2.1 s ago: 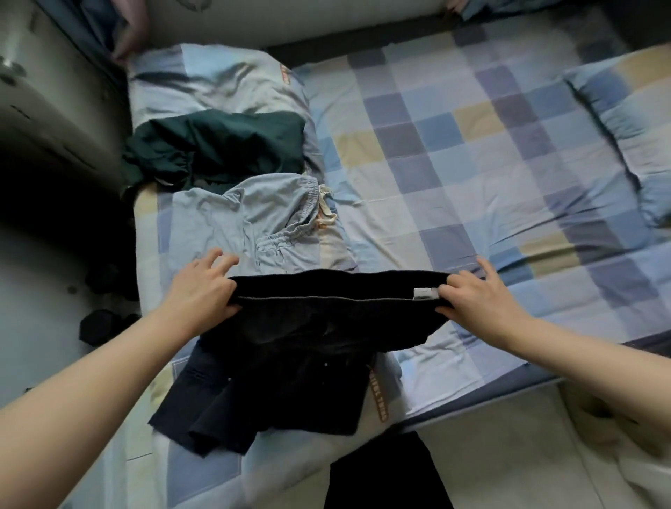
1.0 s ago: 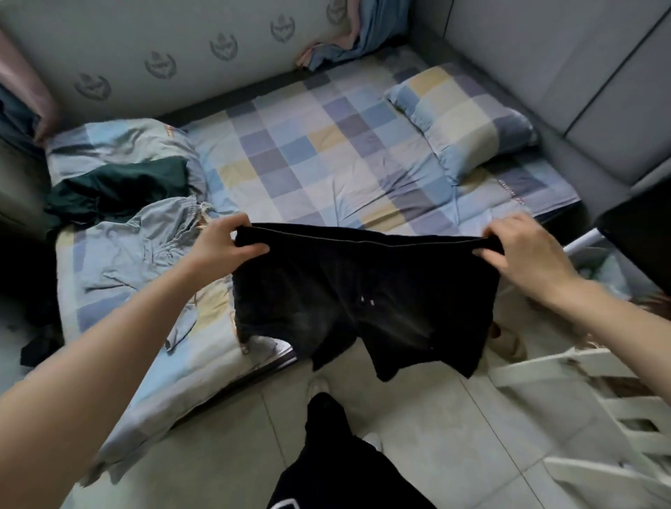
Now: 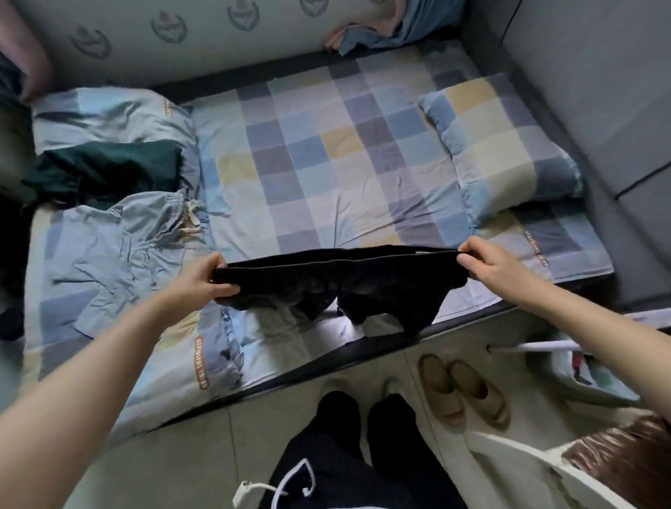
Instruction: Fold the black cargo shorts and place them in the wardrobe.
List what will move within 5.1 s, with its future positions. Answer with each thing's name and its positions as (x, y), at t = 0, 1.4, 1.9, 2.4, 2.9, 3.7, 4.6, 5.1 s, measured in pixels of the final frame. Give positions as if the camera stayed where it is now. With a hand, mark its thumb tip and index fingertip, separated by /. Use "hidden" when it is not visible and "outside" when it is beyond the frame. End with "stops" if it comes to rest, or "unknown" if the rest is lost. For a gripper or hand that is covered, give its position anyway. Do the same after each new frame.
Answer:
black cargo shorts: (341, 285) (322, 256) (322, 265) (323, 260) (297, 262) (288, 286) stops
left hand: (234, 291)/(220, 278) (341, 258)/(336, 242) (400, 244)/(398, 233) (385, 252)/(385, 248) (315, 281)/(310, 274) (269, 335)/(272, 335) (264, 320)/(256, 326) (276, 343)/(273, 339)
right hand: (458, 258)/(462, 264) (373, 208)/(376, 218) (356, 202)/(360, 208) (348, 200)/(352, 201) (305, 192)/(307, 193) (242, 235)/(243, 233) (331, 295)/(340, 297) (329, 320)/(329, 324)

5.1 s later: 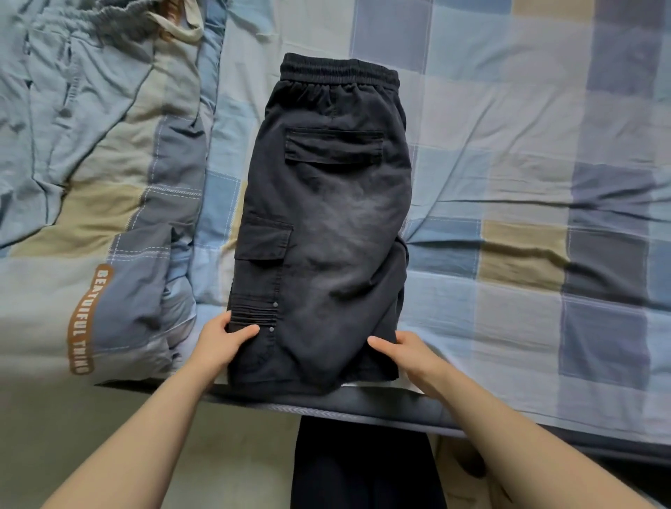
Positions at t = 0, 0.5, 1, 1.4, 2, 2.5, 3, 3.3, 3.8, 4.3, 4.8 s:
black cargo shorts: (325, 229) (332, 243) (332, 243) (323, 240) (325, 240) (326, 246) (330, 202) (329, 205) (330, 202) (348, 275) (344, 261)
left hand: (257, 327)/(255, 318) (240, 374)/(231, 362) (405, 275)/(396, 253) (378, 276)/(370, 270) (240, 306)/(270, 291) (246, 317)/(262, 302) (231, 257)/(246, 261) (257, 279)/(256, 269) (261, 251)/(258, 259) (261, 342)/(266, 353) (229, 252)/(227, 275)
right hand: (369, 339)/(365, 342) (435, 420)/(430, 429) (407, 278)/(417, 277) (409, 336)/(388, 310) (396, 294)/(361, 285) (399, 314)/(372, 307) (398, 241)/(391, 260) (408, 261)/(393, 266) (394, 265)/(392, 272) (450, 343)/(467, 314) (457, 247)/(455, 248)

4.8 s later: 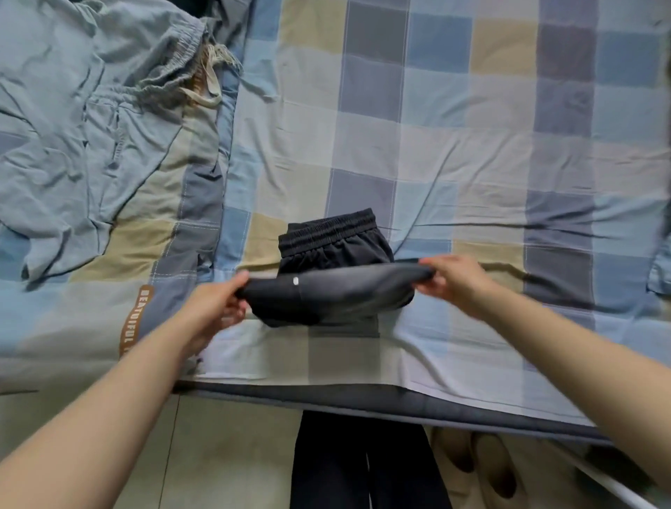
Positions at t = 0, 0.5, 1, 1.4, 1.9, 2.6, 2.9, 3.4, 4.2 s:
black cargo shorts: (335, 278) (331, 256) (327, 254) (342, 279) (462, 378) outside hidden hidden hidden
left hand: (246, 274)/(244, 291) (282, 254)/(265, 248) (283, 249)/(287, 258) (286, 247)/(298, 262) (403, 304)/(406, 329) unknown
right hand: (422, 265)/(420, 266) (371, 253)/(384, 253) (382, 235)/(373, 251) (414, 261)/(391, 276) (647, 458)/(554, 422) unknown

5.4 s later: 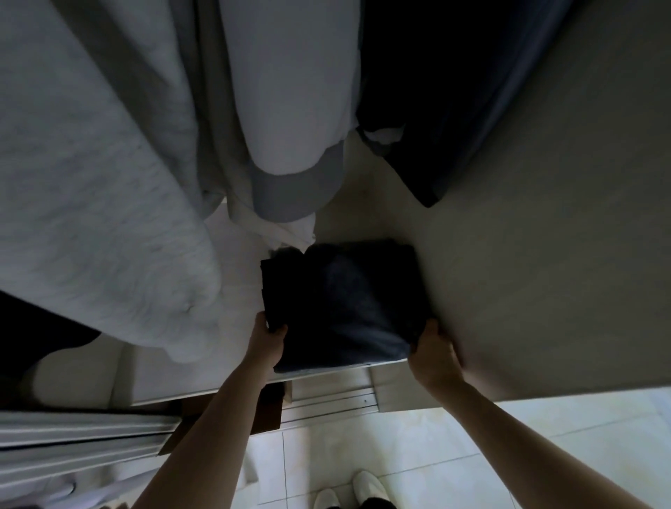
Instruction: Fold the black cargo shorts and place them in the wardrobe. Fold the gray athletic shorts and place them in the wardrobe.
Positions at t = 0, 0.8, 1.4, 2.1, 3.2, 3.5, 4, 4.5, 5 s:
left hand: (284, 324)/(274, 313) (302, 491)/(298, 466) outside unknown
right hand: (420, 347)/(428, 330) (386, 411)/(383, 383) outside unknown

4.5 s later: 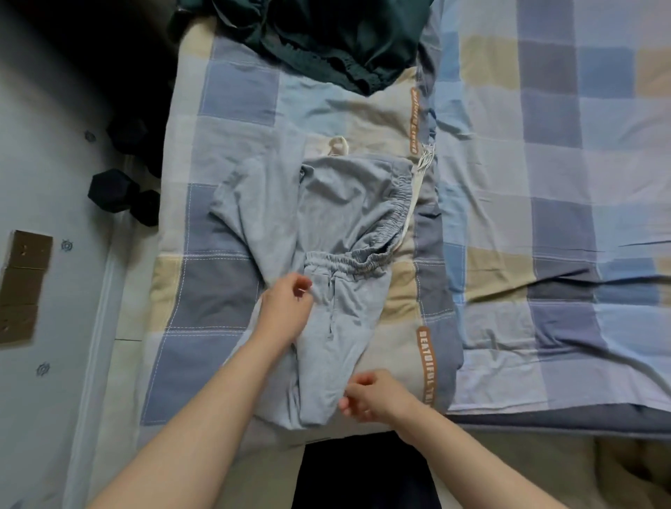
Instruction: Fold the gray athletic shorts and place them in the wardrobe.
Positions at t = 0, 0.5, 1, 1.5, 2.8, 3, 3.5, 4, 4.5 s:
gray athletic shorts: (309, 268) (313, 256) (327, 257) (298, 273) outside outside hidden outside outside
left hand: (304, 295)/(308, 283) (337, 287)/(299, 270) (342, 273)/(345, 262) (300, 345)/(361, 351) unknown
right hand: (347, 390)/(344, 398) (391, 288)/(386, 291) (407, 275)/(398, 250) (357, 293)/(349, 257) outside unknown

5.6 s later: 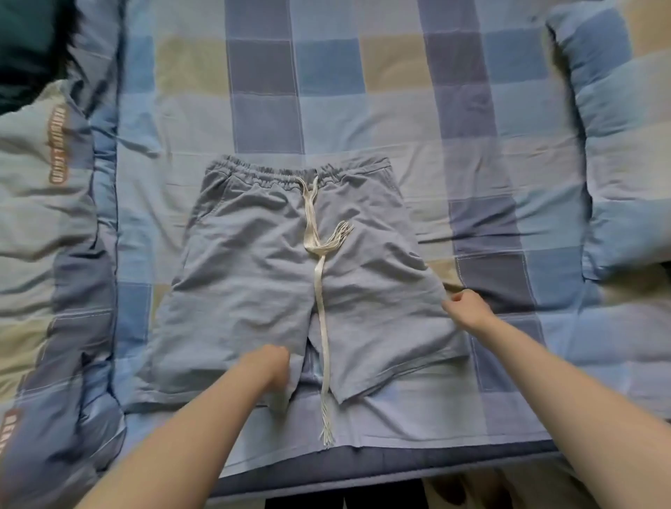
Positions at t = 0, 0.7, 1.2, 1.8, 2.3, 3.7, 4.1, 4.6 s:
gray athletic shorts: (304, 278) (310, 285) (310, 284) (306, 284) (299, 289) (302, 285) (301, 281) (290, 285)
left hand: (281, 371)/(281, 362) (355, 382)/(361, 361) (388, 331)/(388, 326) (416, 325)/(409, 306) (306, 364)/(300, 361) (322, 329)/(318, 291) (436, 315)/(451, 295) (391, 339)/(383, 334)
right hand: (444, 303)/(456, 310) (448, 354)/(442, 356) (469, 297)/(468, 308) (397, 230)/(407, 225) (396, 241)/(413, 231) (394, 204)/(393, 208) (392, 203)/(401, 207) (371, 191)/(370, 190)

